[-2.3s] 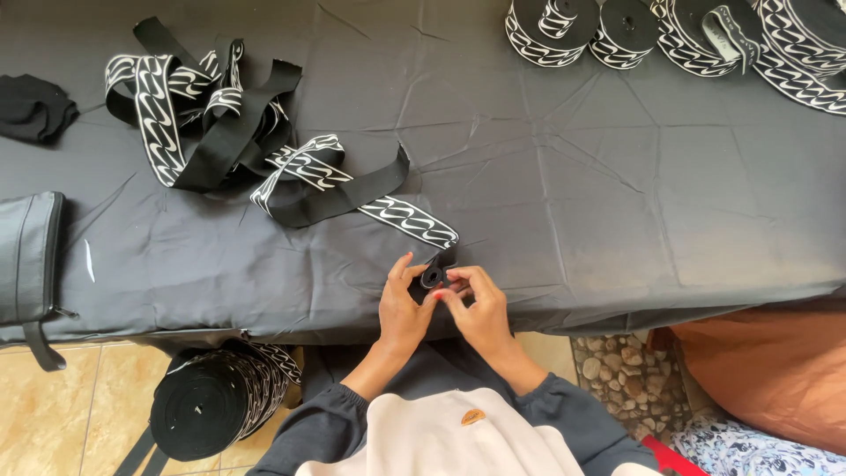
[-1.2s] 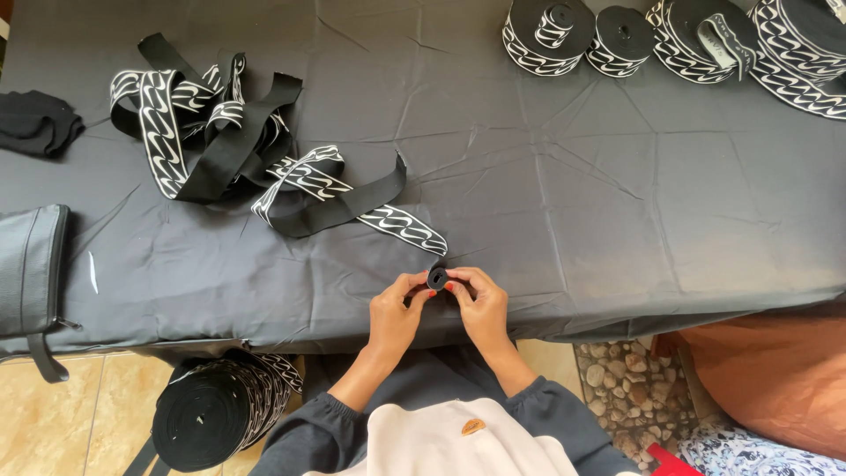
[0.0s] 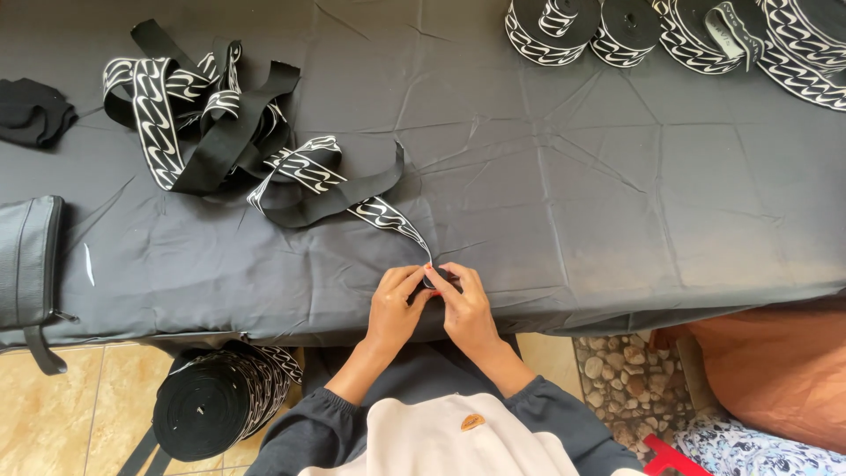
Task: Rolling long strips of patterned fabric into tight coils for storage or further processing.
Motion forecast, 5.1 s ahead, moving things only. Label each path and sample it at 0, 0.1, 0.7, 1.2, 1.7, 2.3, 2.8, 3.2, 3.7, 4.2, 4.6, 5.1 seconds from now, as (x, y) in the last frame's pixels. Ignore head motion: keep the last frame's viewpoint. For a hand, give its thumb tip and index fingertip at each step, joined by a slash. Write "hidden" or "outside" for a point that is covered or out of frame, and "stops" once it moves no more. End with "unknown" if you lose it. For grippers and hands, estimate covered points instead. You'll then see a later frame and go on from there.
left hand: (433, 290)/(429, 267) (433, 291)/(429, 266) (421, 286)/(424, 271) (430, 286)/(422, 266) (430, 288)/(421, 269) (427, 281)/(415, 257) (421, 284)/(410, 269) (425, 280)/(411, 258) (423, 278)/(412, 267) (427, 282)/(412, 258) (427, 283)/(414, 260) (426, 290)/(415, 275)
right hand: (446, 284)/(429, 267) (447, 284)/(426, 267) (421, 288)/(449, 259) (431, 280)/(447, 250) (429, 276)/(449, 248) (428, 267)/(440, 241) (416, 276)/(434, 246) (428, 271)/(432, 245) (413, 275)/(438, 246) (425, 275)/(428, 248) (426, 276)/(446, 253) (420, 278)/(440, 253)

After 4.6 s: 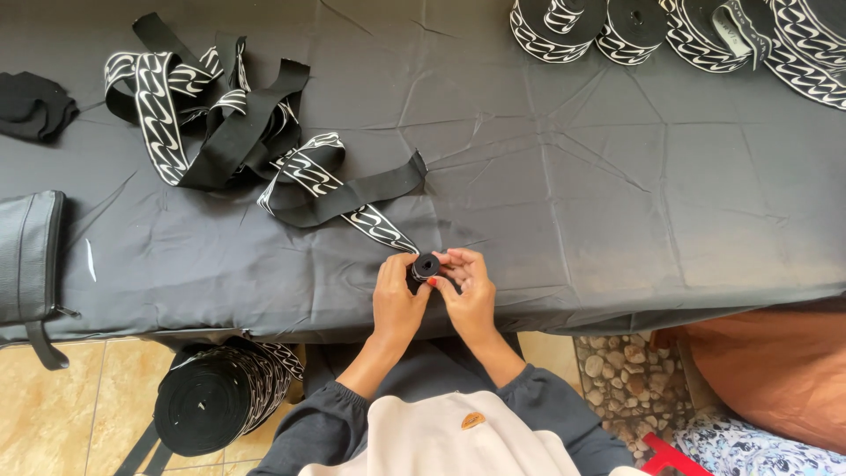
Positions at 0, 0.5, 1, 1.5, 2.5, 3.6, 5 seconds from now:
black and white patterned fabric strip: (419, 260) (425, 265) (427, 268) (430, 267) (444, 250) (434, 264) (427, 255)
black and white patterned fabric strip: (299, 193) (299, 193) (299, 193) (294, 191) (277, 156) stops
left hand: (429, 283)/(416, 260) (428, 290)/(417, 275) (414, 269)/(414, 267) (342, 194)/(352, 183) (139, 123)/(65, 109) (427, 259)/(426, 252) (431, 275)/(423, 258)
right hand: (429, 276)/(449, 253) (422, 278)/(442, 253) (437, 282)/(442, 253) (453, 282)/(454, 254) (474, 258)/(488, 239) (442, 272)/(439, 255) (439, 272)/(445, 255)

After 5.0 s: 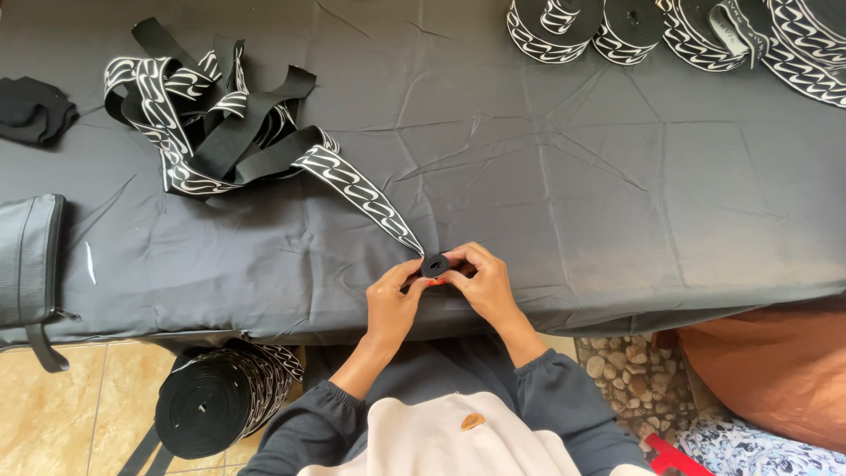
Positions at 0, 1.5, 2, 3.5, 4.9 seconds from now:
left hand: (430, 278)/(421, 260) (429, 281)/(417, 263) (418, 291)/(418, 267) (420, 280)/(419, 262) (429, 276)/(418, 258)
right hand: (437, 274)/(443, 257) (433, 274)/(438, 256) (414, 290)/(439, 252) (427, 280)/(444, 244) (436, 272)/(443, 254)

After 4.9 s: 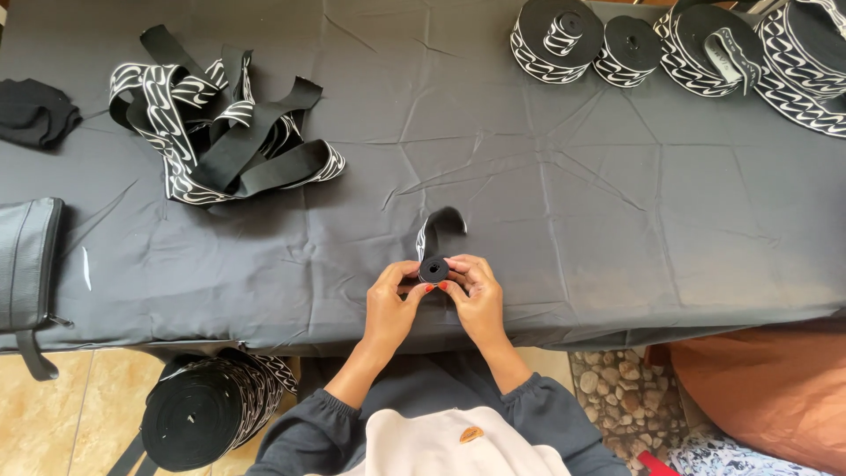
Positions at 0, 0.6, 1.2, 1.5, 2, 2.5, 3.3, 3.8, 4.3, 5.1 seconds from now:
left hand: (431, 284)/(421, 266) (420, 277)/(422, 259) (432, 281)/(423, 257) (432, 279)/(422, 253) (429, 283)/(422, 258) (436, 285)/(423, 256) (433, 292)/(422, 261) (443, 281)/(419, 255) (430, 273)/(420, 250) (421, 260)/(424, 254)
right hand: (439, 280)/(446, 263) (423, 283)/(439, 251) (433, 277)/(443, 253) (435, 275)/(444, 254) (449, 272)/(444, 259) (431, 278)/(443, 261) (428, 282)/(454, 248) (427, 288)/(437, 256) (416, 278)/(447, 244) (412, 295)/(428, 263)

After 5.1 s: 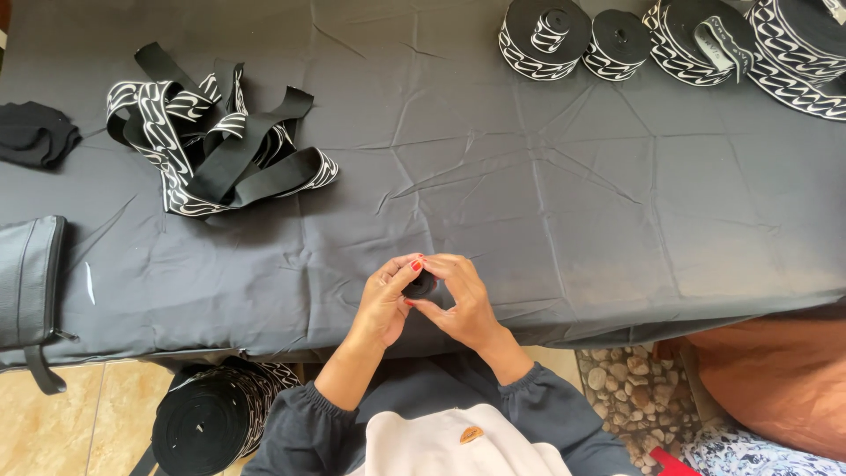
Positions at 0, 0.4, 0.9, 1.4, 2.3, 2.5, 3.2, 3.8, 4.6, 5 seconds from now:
black and white patterned fabric strip: (419, 282) (420, 277) (535, 145) (603, 42) (591, 31) (593, 34) (583, 34) stops
black and white patterned fabric strip: (227, 161) (227, 161) (227, 161) (227, 161) (227, 161) (227, 161) (227, 161) (228, 143) outside (325, 132)
left hand: (417, 262)/(421, 256) (421, 253)/(423, 250) (448, 280)/(428, 245) (431, 286)/(429, 261) (429, 285)/(428, 263) (429, 283)/(429, 262) (425, 280)/(424, 257) (262, 143)/(245, 114) outside (329, 109)/(344, 95)
right hand: (407, 296)/(422, 264) (411, 288)/(427, 259) (526, 152)/(547, 135) (591, 49)/(614, 33) (581, 42)/(602, 26) (577, 46)/(610, 26) (535, 91)/(545, 77) (431, 233)/(424, 227) (441, 272)/(434, 263) (437, 279)/(439, 226)

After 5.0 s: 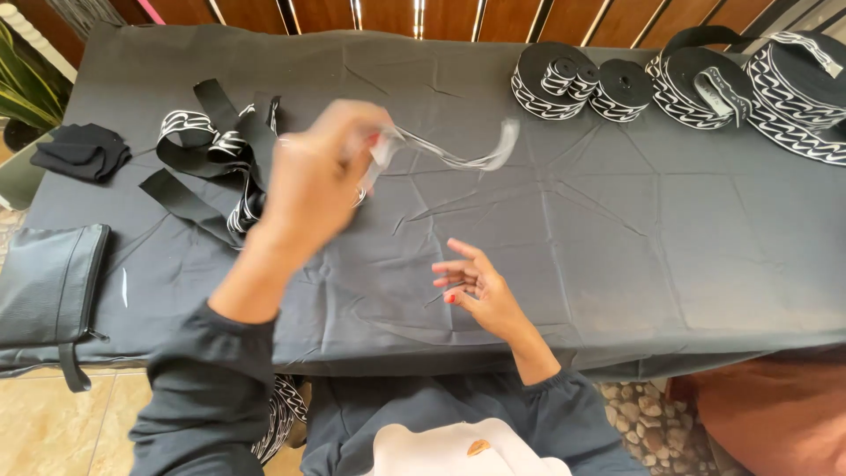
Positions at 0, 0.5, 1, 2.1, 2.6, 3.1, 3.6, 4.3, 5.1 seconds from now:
black and white patterned fabric strip: (364, 159) (341, 274) (361, 263) (359, 260) (356, 262) stops
left hand: (365, 141)/(379, 130) (431, 290)/(440, 289) (451, 317)/(459, 333) (445, 322)/(444, 280) (428, 320)/(431, 291) (427, 297)/(397, 305) (425, 321)/(434, 299) (426, 322)/(433, 290) (436, 307)/(426, 298)
right hand: (449, 295)/(452, 246) (479, 273)/(481, 248) (477, 282)/(491, 259) (461, 308)/(457, 299) (445, 315)/(443, 306) (447, 312)/(444, 310) (449, 316)/(450, 317) (459, 302)/(443, 311) (442, 309)/(441, 302)

